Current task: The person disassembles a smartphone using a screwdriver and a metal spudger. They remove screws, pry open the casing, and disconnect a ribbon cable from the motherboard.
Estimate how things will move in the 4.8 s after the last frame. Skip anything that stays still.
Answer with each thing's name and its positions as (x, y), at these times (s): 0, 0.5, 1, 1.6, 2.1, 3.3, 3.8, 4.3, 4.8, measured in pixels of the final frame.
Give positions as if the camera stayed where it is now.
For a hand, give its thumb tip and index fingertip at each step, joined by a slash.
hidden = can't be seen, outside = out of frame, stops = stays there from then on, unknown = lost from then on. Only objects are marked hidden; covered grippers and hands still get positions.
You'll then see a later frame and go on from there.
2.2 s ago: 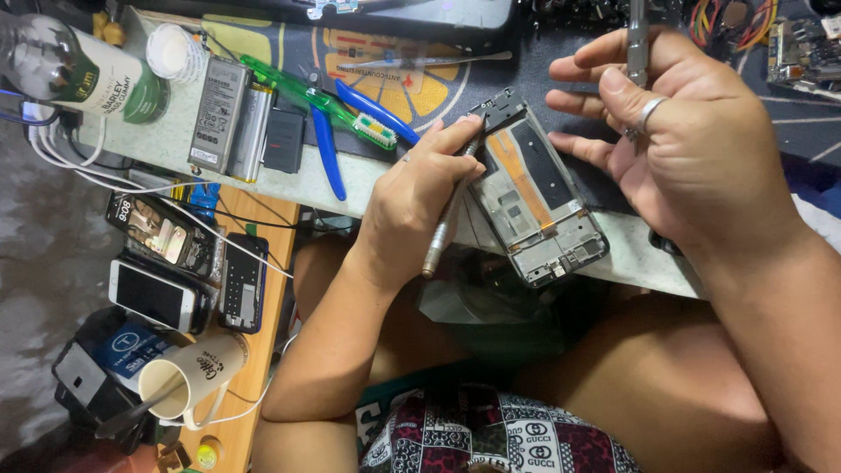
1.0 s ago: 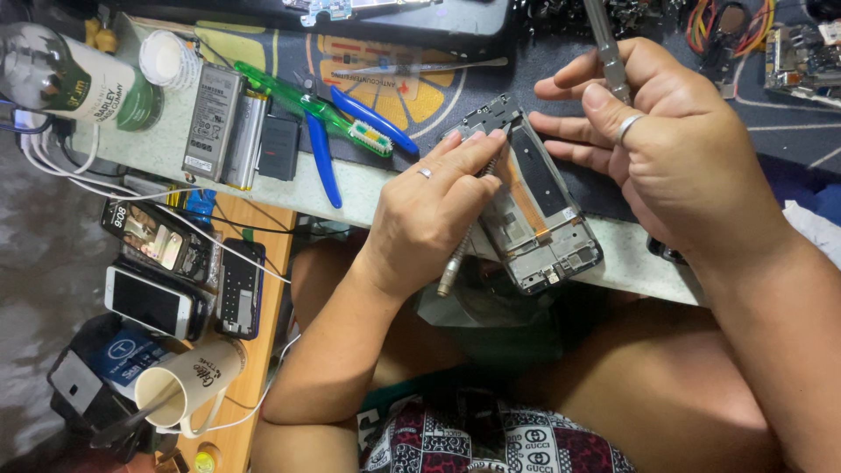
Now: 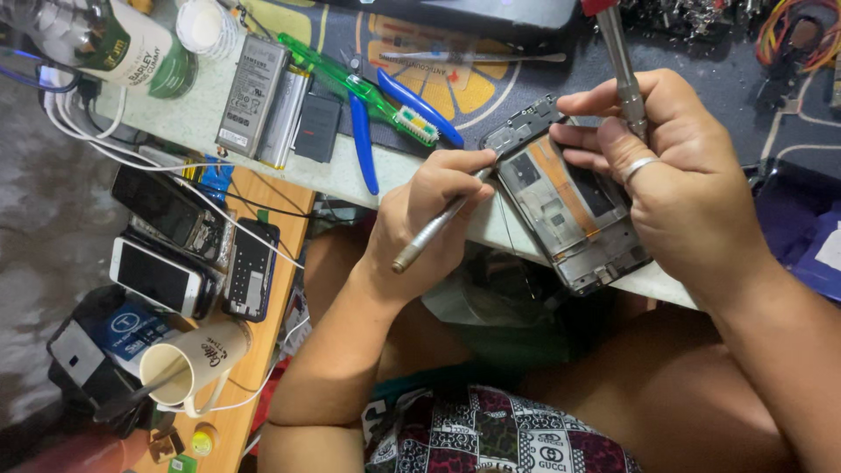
red-capped screwdriver: (623, 68) (606, 79) (596, 79) (592, 86) (594, 80) (576, 80) (585, 81) (567, 96) (563, 104)
metal spudger: (443, 221) (461, 213) (476, 222) (409, 204) (425, 221) (460, 259) (475, 253) (448, 260) (431, 236)
left hand: (486, 187)/(472, 175) (487, 182)/(491, 163) (488, 182)/(494, 164) (467, 186)/(447, 174) (465, 197)/(460, 189) (477, 217)/(482, 210) (484, 223)/(481, 218) (482, 213)/(482, 201) (485, 191)/(476, 184)
right hand: (603, 122)/(585, 107) (598, 125)/(577, 106) (594, 122)/(572, 110) (592, 131)/(568, 121) (598, 121)/(577, 111) (590, 128)/(575, 116) (587, 110)/(577, 106) (577, 120)/(571, 118) (573, 124)/(567, 127)

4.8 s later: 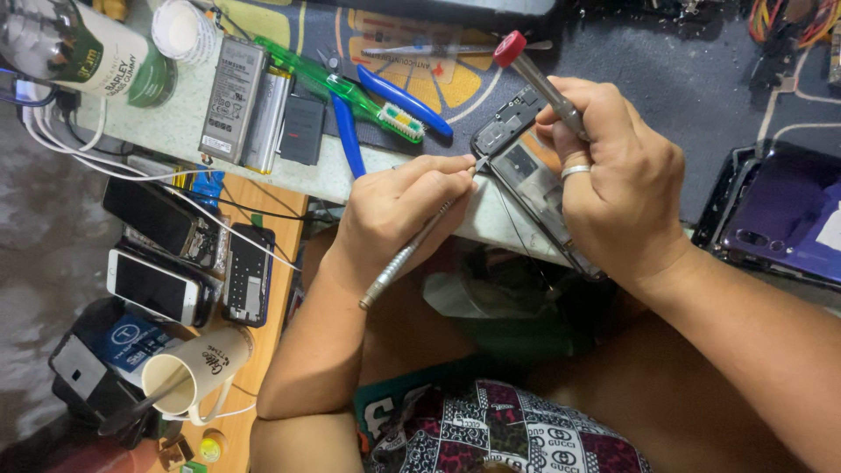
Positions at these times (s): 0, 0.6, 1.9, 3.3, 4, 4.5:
opened smartphone frame: (544, 183) (541, 183) (542, 178) (549, 183) (566, 169) (566, 169)
red-capped screwdriver: (548, 92) (543, 92) (529, 99) (551, 95) (672, 8) outside
metal spudger: (418, 236) (447, 247) (477, 260) (434, 258) (353, 195) (368, 52)
black phone speaker cover: (507, 124) (507, 124) (503, 121) (489, 117) (470, 94) (470, 94)
left hand: (472, 187)/(462, 180) (478, 193)/(466, 190) (491, 192)/(480, 192) (462, 184)/(450, 181) (379, 108)/(372, 97) (320, 22)/(322, 24)
right hand: (560, 113)/(554, 117) (557, 112)/(550, 116) (547, 120)/(550, 109) (561, 114)/(557, 86) (641, 61)/(623, 56) (745, 29)/(696, 56)

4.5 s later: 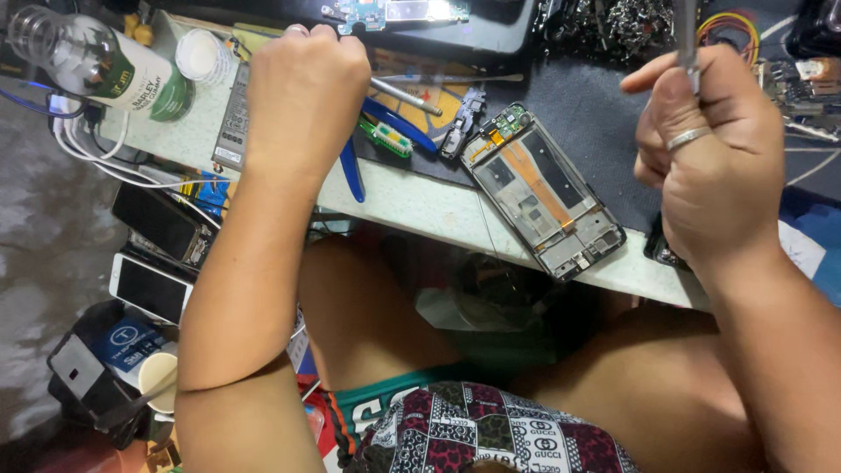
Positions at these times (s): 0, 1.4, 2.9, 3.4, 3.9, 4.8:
red-capped screwdriver: (686, 37) (432, 100) (490, 144) (509, 179) (503, 169) (357, 160)
metal spudger: (381, 87) (409, 89) stops
black phone speaker cover: (463, 124) (463, 124) (563, 86) (592, 109) (682, 137) (602, 105)
left hand: (340, 65)/(341, 66) (437, 110)/(430, 107) (514, 127)/(522, 95) (537, 131)/(548, 114) (541, 135)/(546, 115) (346, 167)/(394, 112)
right hand: (676, 72)/(644, 93) (532, 212)/(551, 146) (652, 111)/(683, 115) (622, 126)/(624, 91) (634, 123)/(624, 103) (636, 120)/(634, 120)

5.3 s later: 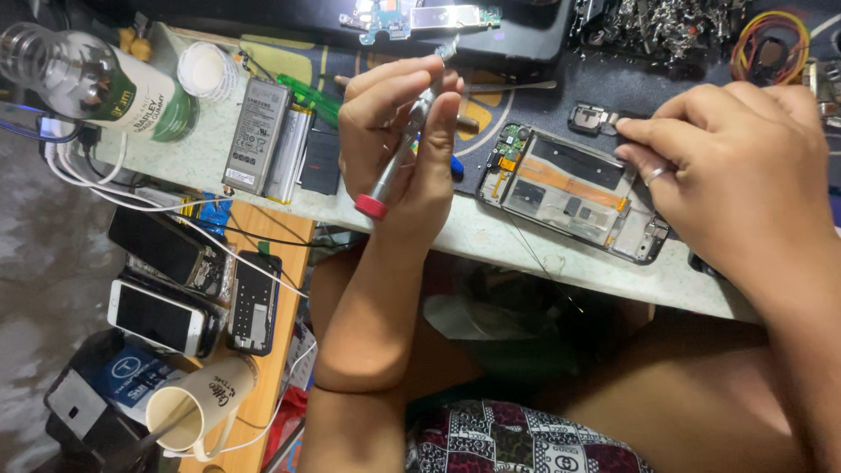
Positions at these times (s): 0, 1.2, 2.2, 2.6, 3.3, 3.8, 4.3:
red-capped screwdriver: (407, 138) (424, 152) (468, 231) (477, 231) (490, 243) (499, 223) (499, 225)
black phone speaker cover: (607, 121) (623, 126) stops
left hand: (450, 106)/(417, 85) (457, 100)/(457, 99) (508, 212)/(516, 186) (515, 218)/(521, 186) (516, 209)/(509, 198) (511, 209)/(532, 173) (512, 215)/(525, 189)
right hand: (622, 149)/(635, 140) (603, 261)/(596, 210) (584, 249)/(588, 228) (603, 232)/(590, 217) (590, 219)/(589, 205) (588, 214)/(584, 195) (568, 233)/(578, 204)

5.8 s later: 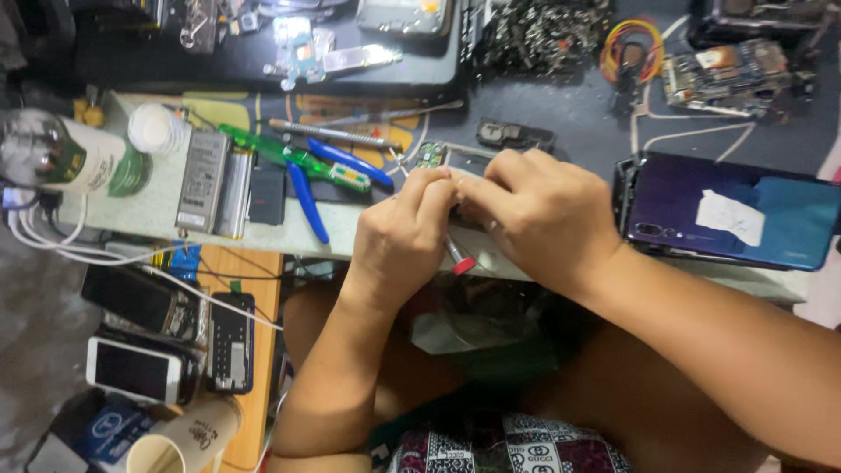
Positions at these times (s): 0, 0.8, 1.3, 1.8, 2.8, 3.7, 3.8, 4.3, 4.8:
opened smartphone frame: (484, 181) (502, 177) (476, 202) (486, 207) stops
red-capped screwdriver: (438, 223) (442, 217) (407, 220) (429, 248) (508, 233) (493, 236) (484, 238) (406, 221) (297, 206)
orange ribbon cable: (467, 187) (467, 187) (467, 187) (467, 187) (453, 186) (448, 185) (447, 185) (444, 184) (318, 165)
left hand: (445, 197)/(449, 183) (439, 206)/(448, 185) (428, 192)/(426, 171) (441, 225)/(443, 215) (520, 237)/(522, 222) (501, 208)/(502, 196) (493, 204)/(490, 193) (414, 174)/(387, 178) (306, 150)/(282, 168)
right hand: (479, 201)/(456, 181) (473, 199)/(468, 176) (486, 166)/(483, 160) (487, 153)/(495, 148) (488, 143)/(491, 144) (489, 142)/(493, 145) (488, 142)/(491, 145) (488, 145)/(495, 147) (485, 162)/(488, 154)

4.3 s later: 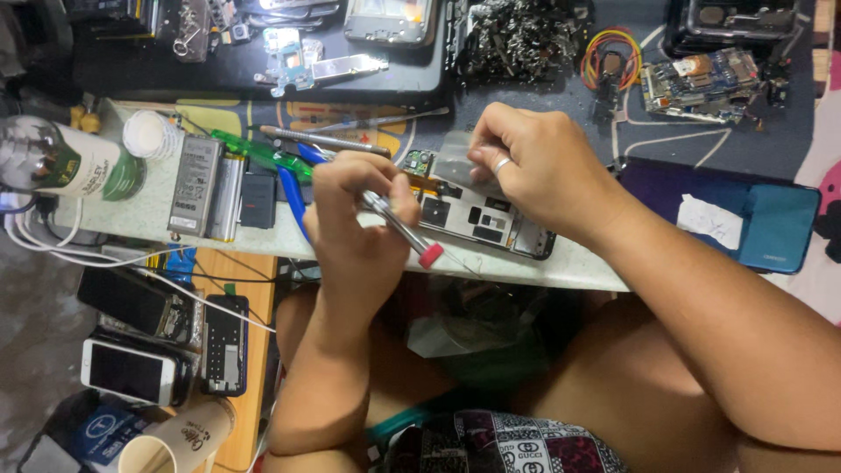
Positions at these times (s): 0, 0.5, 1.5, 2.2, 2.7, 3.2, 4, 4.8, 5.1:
red-capped screwdriver: (397, 223) (290, 209) (425, 208) (473, 206) (396, 170) (412, 174) (427, 178) stops
orange ribbon cable: (434, 187) (301, 171) (459, 149) (493, 123) (475, 138) (489, 159) (534, 133) (519, 128) (516, 130)
left hand: (405, 178)/(379, 181) (299, 155)/(275, 172) (459, 178)/(445, 195) (512, 232)/(502, 227) (431, 128)/(408, 96) (446, 137)/(438, 111) (468, 157)/(459, 128) stops
right hand: (478, 150)/(485, 152) (475, 166)/(478, 159) (496, 163)/(485, 141) (497, 158)/(494, 119) (508, 162)/(497, 110) (531, 182)/(501, 134) (601, 118)/(591, 101) (576, 133)/(581, 111) (586, 145)/(578, 125)

